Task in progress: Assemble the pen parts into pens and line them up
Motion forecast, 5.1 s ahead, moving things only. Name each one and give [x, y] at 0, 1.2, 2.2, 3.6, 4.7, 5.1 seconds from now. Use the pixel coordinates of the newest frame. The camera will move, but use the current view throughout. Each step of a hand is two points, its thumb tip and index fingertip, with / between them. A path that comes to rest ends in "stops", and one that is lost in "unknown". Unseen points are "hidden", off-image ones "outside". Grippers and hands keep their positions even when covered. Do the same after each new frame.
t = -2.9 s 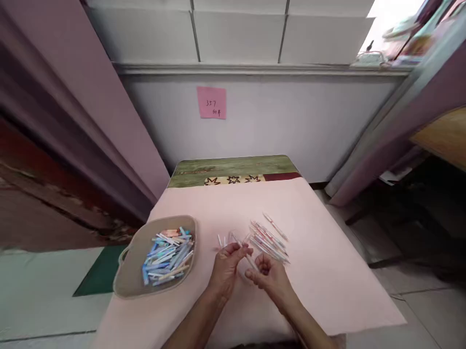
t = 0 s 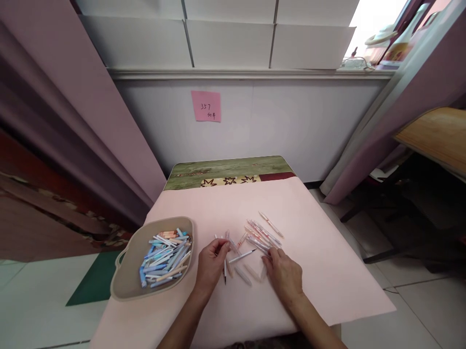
pale blue pen: [259, 246] [241, 251] [236, 248] [214, 231] hidden hidden
left hand: [231, 244]/[233, 245] [243, 247]/[244, 242] [236, 244]/[234, 240] [221, 238]/[218, 236] [222, 263]/[218, 243] [240, 252]/[244, 235]
right hand: [268, 257]/[270, 258] [248, 256]/[242, 270] [246, 255]/[242, 265] [252, 257]/[252, 263] [230, 269]/[229, 242] [266, 255]/[265, 254]

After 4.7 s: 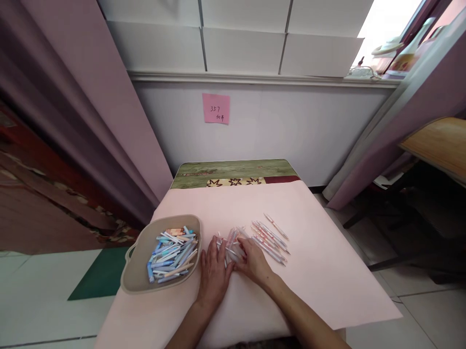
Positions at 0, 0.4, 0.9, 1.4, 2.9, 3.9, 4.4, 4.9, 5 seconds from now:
pale blue pen: hidden hidden [265, 245] [248, 251] [242, 246] [223, 222] hidden hidden hidden
pale pink pen: hidden hidden hidden hidden hidden hidden [264, 246] [249, 251] [250, 257]
left hand: [229, 261]/[225, 242] [247, 251]/[251, 234] [250, 252]/[252, 246] [249, 244]/[251, 242] [244, 242]/[243, 239] [233, 225]/[230, 223] [237, 244]/[234, 238] [250, 246]/[251, 242] [249, 246]/[249, 244]
right hand: [237, 268]/[236, 241] [272, 256]/[272, 254] [276, 255]/[275, 256] [255, 255]/[247, 268] [252, 252]/[249, 261] [260, 255]/[256, 250] [275, 251]/[276, 253] [255, 255]/[252, 265] [256, 259]/[245, 273]

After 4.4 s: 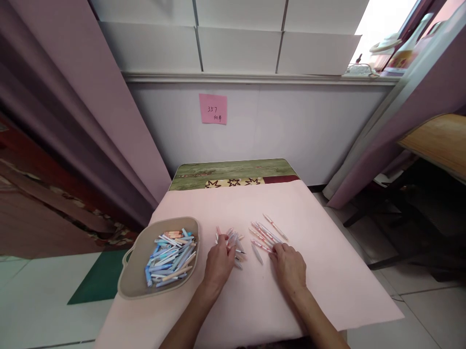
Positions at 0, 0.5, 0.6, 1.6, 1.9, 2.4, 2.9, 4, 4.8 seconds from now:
pale pink pen: [264, 247] [247, 254] [249, 260] [244, 252] [244, 252] [243, 250] [237, 244] [235, 232] hidden
left hand: [236, 246]/[232, 239] [248, 249]/[250, 244] [247, 249]/[247, 246] [240, 242]/[238, 241] [239, 242]/[237, 240] [241, 242]/[239, 240] [235, 237]/[232, 235] [238, 245]/[248, 238] [241, 242]/[242, 238]
right hand: [275, 252]/[275, 254] [254, 258]/[250, 267] [254, 261]/[243, 276] [250, 263]/[252, 264] [249, 265]/[252, 265] [249, 262]/[256, 265] [252, 259]/[254, 266] [263, 259]/[265, 266] [269, 250]/[270, 253]

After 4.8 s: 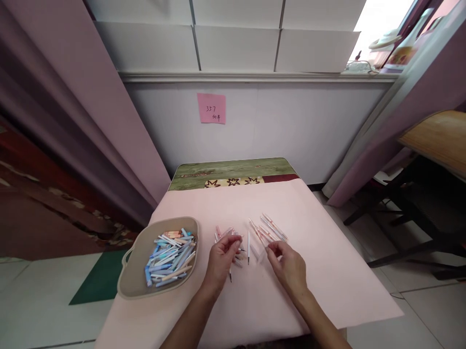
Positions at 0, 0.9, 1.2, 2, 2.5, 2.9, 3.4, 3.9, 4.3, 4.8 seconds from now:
pale peach pen: [261, 239] [240, 247] [233, 248] [236, 256] [234, 253] [239, 255] [234, 249] [223, 227] hidden hidden
pale pink pen: hidden hidden [271, 240] [271, 240] [271, 240] [271, 240] [271, 240] [271, 240] [265, 235] [238, 258]
left hand: [240, 242]/[241, 238] [241, 243]/[239, 241] [234, 244]/[234, 241] [234, 248]/[234, 247] unknown
right hand: [269, 249]/[269, 252] [257, 261]/[263, 258] [293, 275]/[302, 283] [245, 251]/[237, 274] [243, 260]/[245, 271] [249, 259]/[246, 274] [250, 262]/[257, 265] [256, 251]/[256, 253] [274, 242]/[274, 242] [249, 268]/[248, 272]

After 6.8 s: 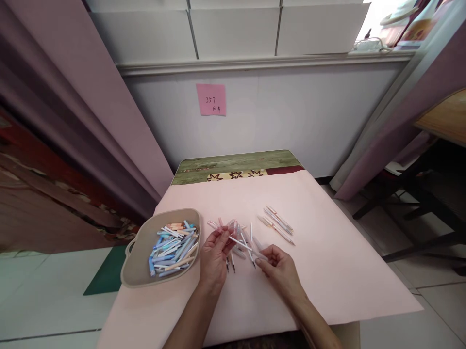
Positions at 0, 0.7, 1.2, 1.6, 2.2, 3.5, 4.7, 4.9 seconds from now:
pale pink pen: [226, 235] [226, 217] hidden hidden hidden hidden hidden hidden
pale peach pen: [278, 231] [270, 224] [265, 229] [243, 258] [240, 253] [234, 234] hidden hidden
pale blue pen: hidden hidden hidden [278, 223] [278, 223] [278, 223] [251, 234] [241, 247]
left hand: [230, 233]/[226, 231] [231, 227]/[228, 221] [238, 241]/[237, 236] [243, 248]/[244, 242] [243, 246]/[240, 242] [235, 229]/[231, 228] [243, 236]/[244, 232] [245, 242]/[248, 237]
right hand: [256, 257]/[261, 259] [277, 234]/[275, 232] [270, 239]/[272, 243] [251, 254]/[240, 272] [247, 264]/[251, 263] [261, 250]/[266, 251] [261, 244]/[262, 250] [251, 254]/[248, 264]

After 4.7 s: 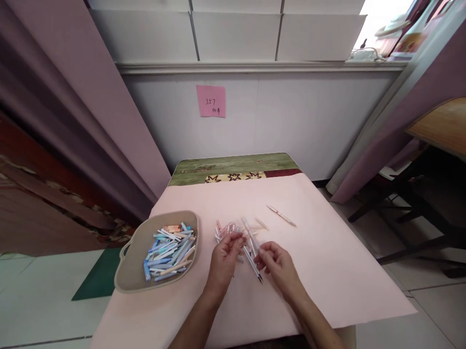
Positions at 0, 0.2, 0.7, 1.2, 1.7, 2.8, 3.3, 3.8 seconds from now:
pale blue pen: [250, 238] [241, 251] [241, 254] [245, 253] [243, 250] [244, 241] hidden hidden
pale peach pen: [281, 215] [281, 215] [281, 215] [281, 215] [281, 215] [281, 215] [280, 213] [267, 221]
left hand: [242, 239]/[243, 235] [245, 245]/[248, 240] [243, 249]/[244, 246] [246, 248]/[246, 243] [246, 245]/[244, 241] [246, 237]/[245, 242] [239, 234]/[235, 227] [238, 237]/[242, 234]
right hand: [261, 248]/[262, 254] [251, 258]/[248, 268] [244, 267]/[244, 266] [255, 257]/[250, 267] [253, 261]/[251, 263] [254, 250]/[252, 254] [280, 228]/[280, 224] [272, 233]/[271, 238]

